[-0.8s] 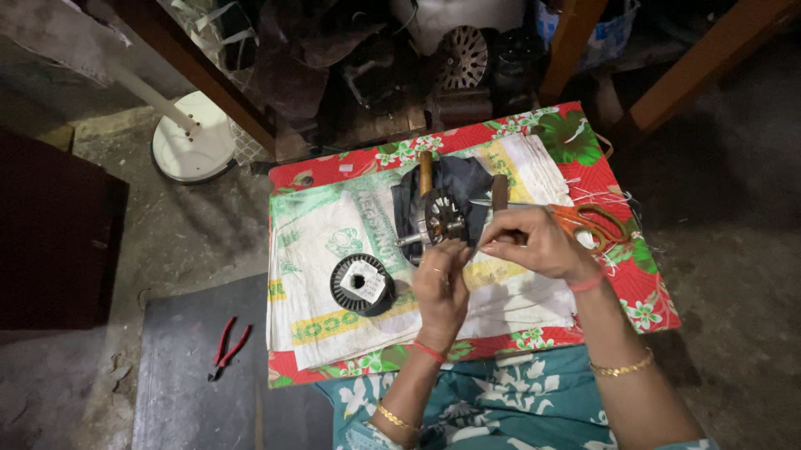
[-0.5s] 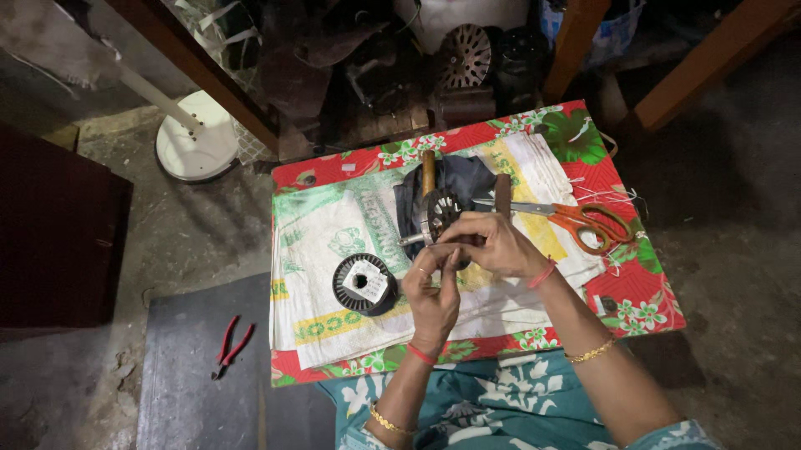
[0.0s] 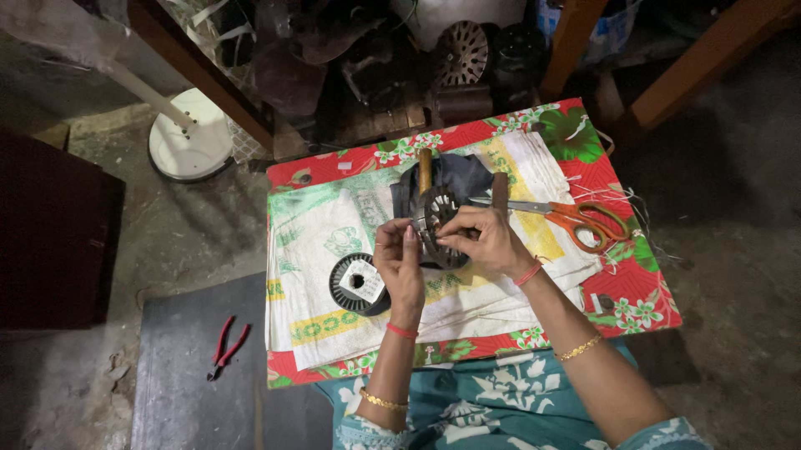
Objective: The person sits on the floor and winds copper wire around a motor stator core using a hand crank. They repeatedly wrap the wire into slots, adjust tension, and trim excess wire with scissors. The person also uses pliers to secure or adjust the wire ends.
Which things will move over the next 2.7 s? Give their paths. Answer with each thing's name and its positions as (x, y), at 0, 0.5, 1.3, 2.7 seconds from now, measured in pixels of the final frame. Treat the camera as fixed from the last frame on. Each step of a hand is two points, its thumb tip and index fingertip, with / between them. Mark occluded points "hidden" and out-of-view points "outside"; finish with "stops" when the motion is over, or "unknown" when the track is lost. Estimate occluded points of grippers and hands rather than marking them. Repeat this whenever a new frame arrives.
thin copper wire: (429, 238) (433, 229) (452, 224) (441, 238)
left hand: (410, 230)/(408, 224) (410, 225)/(403, 213) (422, 224)/(415, 215) (436, 243)/(439, 243)
right hand: (443, 242)/(442, 236) (443, 234)/(444, 231) (464, 224)/(465, 223) (448, 246)/(445, 235)

